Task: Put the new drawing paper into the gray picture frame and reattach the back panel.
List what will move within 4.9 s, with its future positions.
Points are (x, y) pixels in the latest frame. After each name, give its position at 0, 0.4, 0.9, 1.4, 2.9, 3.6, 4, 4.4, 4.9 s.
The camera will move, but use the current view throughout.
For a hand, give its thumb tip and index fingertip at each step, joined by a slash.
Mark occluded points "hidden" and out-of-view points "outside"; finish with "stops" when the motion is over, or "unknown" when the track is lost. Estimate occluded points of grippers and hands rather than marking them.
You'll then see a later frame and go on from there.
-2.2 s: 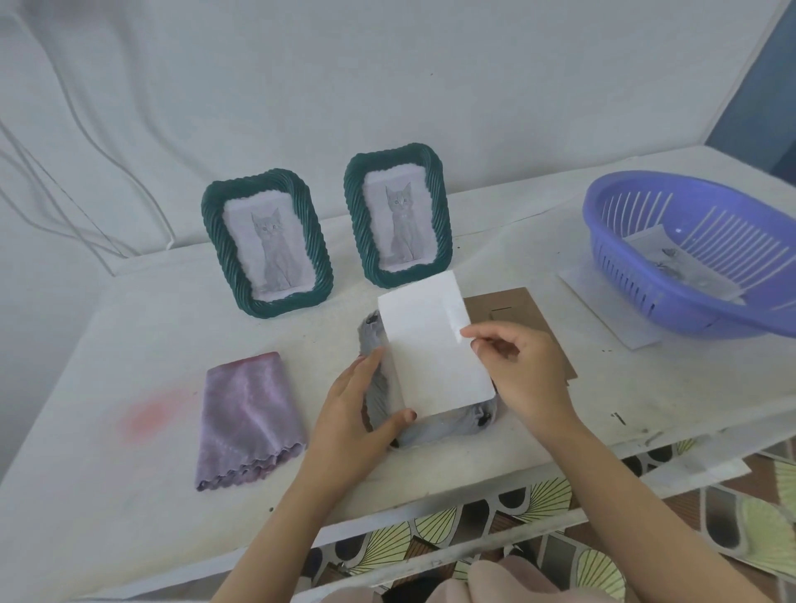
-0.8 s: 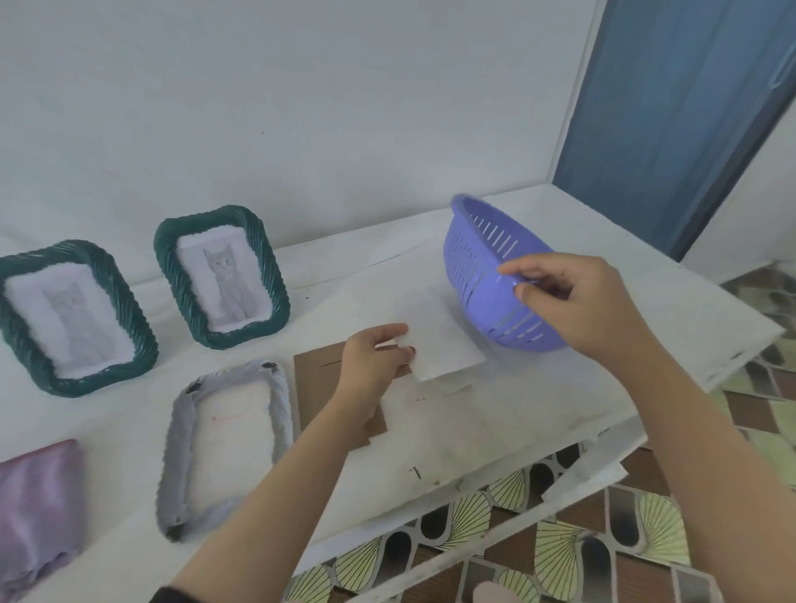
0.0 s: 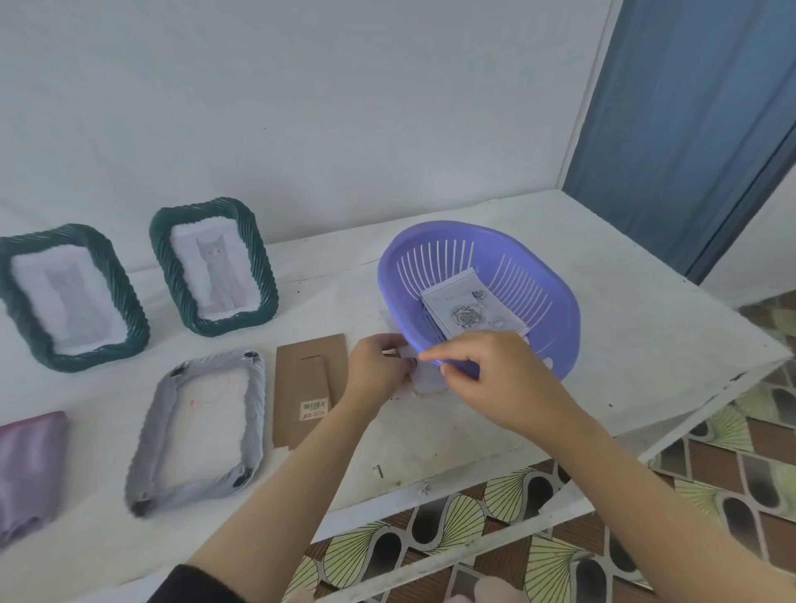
rose drawing paper: (473, 313) (473, 313) (469, 319) (466, 315) (195, 414) (200, 427) (199, 429) (196, 424) (191, 423)
left hand: (406, 364)/(413, 345) (374, 309)/(369, 281) (425, 331)/(410, 289) (426, 332)/(412, 289) (155, 407)/(156, 393) (170, 414)/(161, 394) (170, 424)/(163, 404) (160, 419)/(152, 395) (156, 426)/(146, 408)
right hand: (447, 363)/(418, 350) (442, 351)/(420, 346) (481, 338)/(490, 317) (495, 315)/(484, 288) (226, 415)/(216, 398) (227, 406)/(228, 377) (222, 406)/(225, 376) (225, 408)/(223, 385) (233, 391)/(213, 381)

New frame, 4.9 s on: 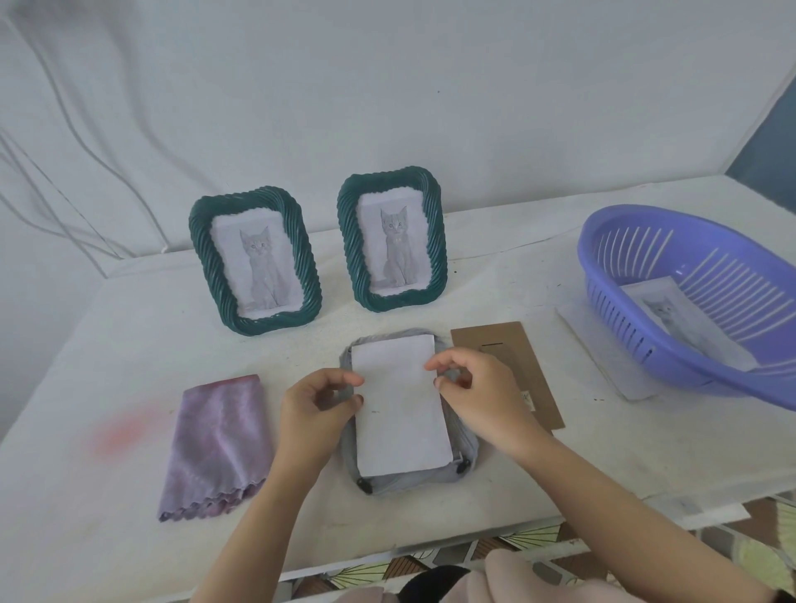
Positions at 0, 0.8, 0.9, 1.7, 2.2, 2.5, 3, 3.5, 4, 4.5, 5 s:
rose drawing paper: (400, 404) (400, 413) (402, 413) (405, 419) (402, 412) (403, 412) (396, 440) stops
brown cardboard back panel: (507, 373) (507, 373) (507, 373) (507, 373) (507, 373) (507, 373) (507, 373) (511, 377) (511, 357) (446, 383) (441, 396)
left hand: (357, 402)/(364, 385) (361, 397)/(367, 379) (363, 399)/(369, 382) (367, 408)/(362, 378) (367, 406)/(362, 379) (367, 413)/(367, 385) (389, 464)/(367, 373) (388, 469)/(368, 378) (386, 461)/(365, 380) (400, 489)/(363, 383) (388, 485)/(365, 386)
right hand: (438, 375)/(421, 363) (444, 366)/(424, 355) (442, 369)/(425, 355) (430, 377)/(426, 357) (432, 387)/(421, 362) (430, 388)/(423, 363) (483, 386)/(515, 345) (486, 390)/(525, 335) (534, 337)/(522, 322) (482, 364)/(467, 344) (472, 375)/(458, 358)

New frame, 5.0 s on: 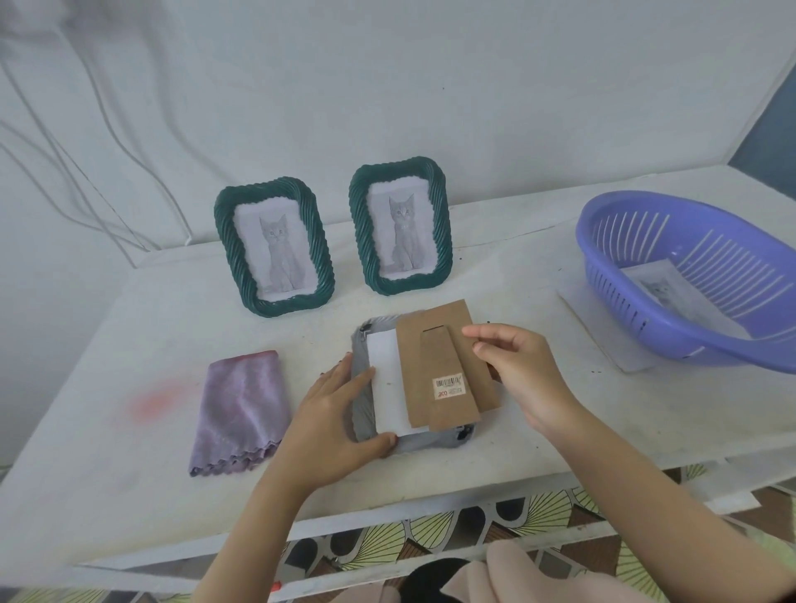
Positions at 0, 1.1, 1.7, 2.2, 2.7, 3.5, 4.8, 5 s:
brown cardboard back panel: (445, 366) (415, 382) stops
left hand: (396, 438)/(375, 357) (407, 462)/(372, 355) (407, 463)/(372, 355) (386, 408)/(363, 353) (375, 362)/(363, 318) (377, 364)/(374, 323) (396, 448)/(412, 397) (394, 452)/(413, 396)
right hand: (475, 346)/(462, 329) (447, 359)/(433, 346) (442, 356)/(433, 341) (444, 363)/(430, 352) (440, 343)/(429, 325) (439, 342)/(426, 309) (453, 438)/(432, 390) (452, 431)/(433, 391)

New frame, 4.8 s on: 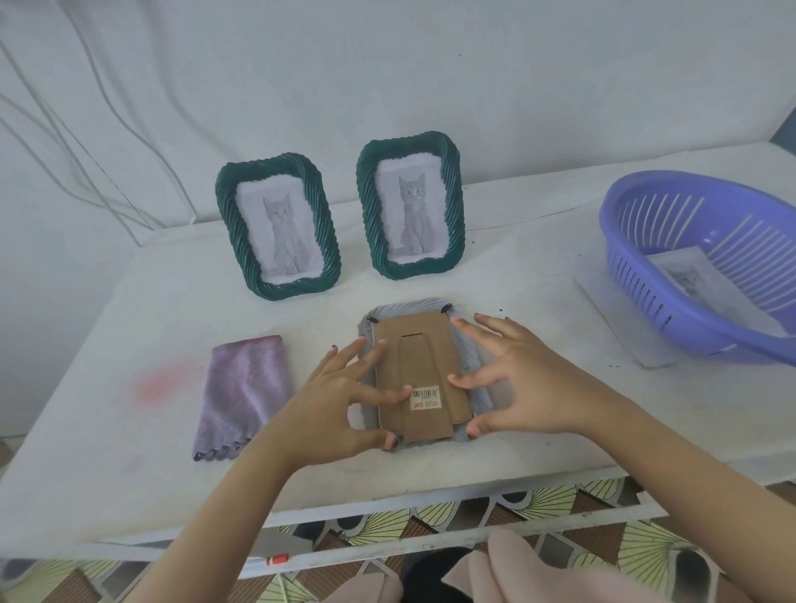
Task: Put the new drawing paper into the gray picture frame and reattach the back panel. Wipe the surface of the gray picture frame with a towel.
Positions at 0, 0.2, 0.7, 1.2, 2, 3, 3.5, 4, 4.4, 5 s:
rose drawing paper: hidden hidden hidden hidden hidden (400, 360) (381, 359) stops
gray picture frame: (422, 375) (422, 375) (422, 375) (422, 375) (408, 353) (401, 359) stops
brown cardboard back panel: (420, 377) (420, 376) (420, 378) (420, 378) (399, 325) hidden hidden hidden hidden hidden
purple towel: (244, 395) (244, 395) (244, 395) (244, 395) (244, 395) (244, 395) (253, 393) (298, 379) (382, 351) (400, 346)
left hand: (401, 442)/(418, 389) (399, 446)/(419, 388) (399, 440)/(414, 388) (389, 421)/(407, 395) (455, 329)/(395, 321) (348, 369)/(354, 352) (232, 383)/(211, 338) (271, 358)/(268, 319) (347, 345)/(336, 301) (373, 422)/(355, 338)
right hand: (460, 433)/(440, 381) (460, 425)/(441, 382) (462, 411)/(454, 391) (464, 410)/(454, 390) (487, 304)/(450, 292) (451, 381)/(443, 348) (445, 383)/(443, 356) (399, 378)/(390, 329) (415, 338)/(398, 288) (383, 365)/(387, 314)

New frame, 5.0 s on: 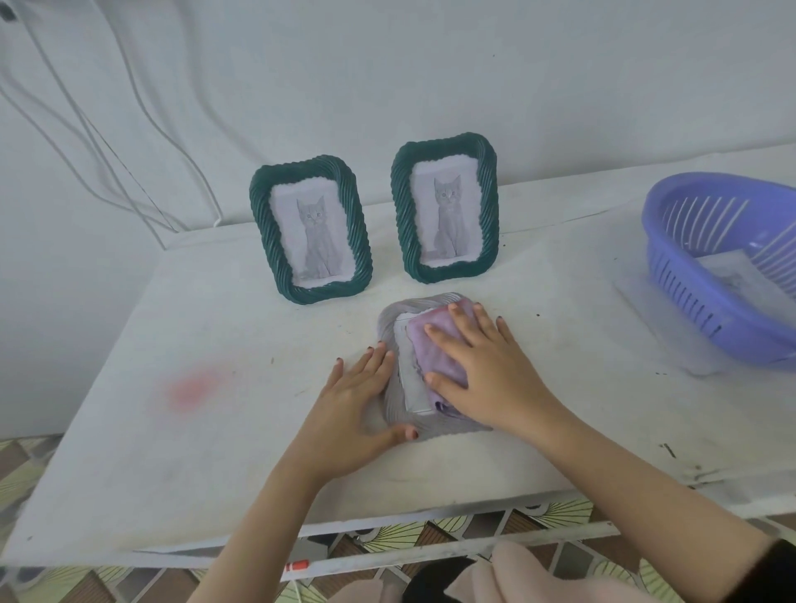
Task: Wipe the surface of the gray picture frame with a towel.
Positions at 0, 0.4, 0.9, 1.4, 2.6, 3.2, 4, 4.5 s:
rose drawing paper: (408, 367) (408, 367) (408, 367) (408, 367) (408, 367) (408, 367) (443, 365) (441, 359)
gray picture frame: (433, 366) (433, 366) (433, 366) (433, 366) (433, 366) (433, 366) (450, 367) (446, 360)
purple towel: (440, 352) (430, 381) (414, 331) (451, 362) (452, 374) (305, 396) (283, 396) (283, 396)
left hand: (422, 431)/(393, 343) (420, 425)/(391, 344) (419, 425)/(389, 342) (419, 424)/(388, 342) (405, 388)/(405, 347) (291, 381)/(298, 345) (415, 431)/(391, 344) (389, 388)/(392, 331)
right hand: (424, 371)/(425, 319) (422, 393)/(402, 360) (406, 337)/(394, 313) (448, 366)/(427, 339) (464, 361)/(452, 342) (472, 358)/(463, 325) (490, 365)/(484, 307) (491, 377)/(486, 298)

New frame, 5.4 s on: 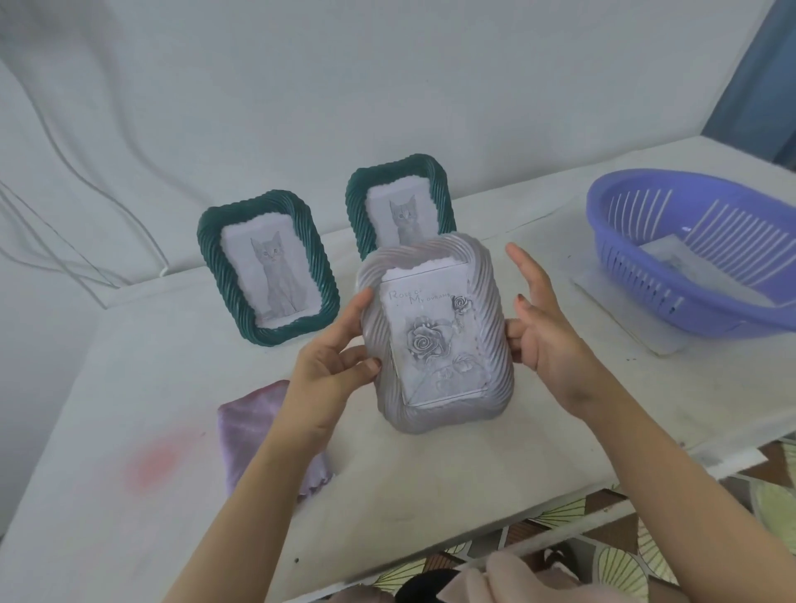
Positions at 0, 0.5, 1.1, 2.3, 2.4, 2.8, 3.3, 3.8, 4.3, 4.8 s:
white paper sheet: (628, 317) (628, 317) (628, 317) (628, 317) (628, 317) (628, 317) (628, 317) (628, 317) (628, 317) (658, 324)
rose drawing paper: (434, 332) (543, 247) (588, 142) (564, 190) (561, 179) (555, 187) (556, 202) (563, 206) stops
purple plastic basket: (699, 252) (699, 252) (699, 252) (699, 252) (699, 252) (699, 252) (699, 252) (699, 252) (723, 258) (722, 234)
gray picture frame: (434, 332) (513, 270) (552, 164) (544, 199) (543, 186) (543, 192) (547, 205) (559, 205) stops
left hand: (379, 368)/(376, 294) (449, 300)/(445, 221) (489, 210)/(467, 138) (487, 234)/(487, 164) (485, 222)/(480, 153) (486, 226)/(477, 162) (489, 239)/(490, 170) (497, 253)/(486, 214) (627, 297)/(584, 284) (620, 302)/(607, 279)
right hand: (511, 295)/(504, 243) (574, 200)/(554, 178) (632, 78)/(591, 63) (561, 139)/(551, 131) (563, 127)/(552, 120) (567, 136)/(546, 120) (569, 149)/(547, 131) (606, 173)/(581, 132) (730, 304)/(695, 251) (742, 252)/(712, 215)

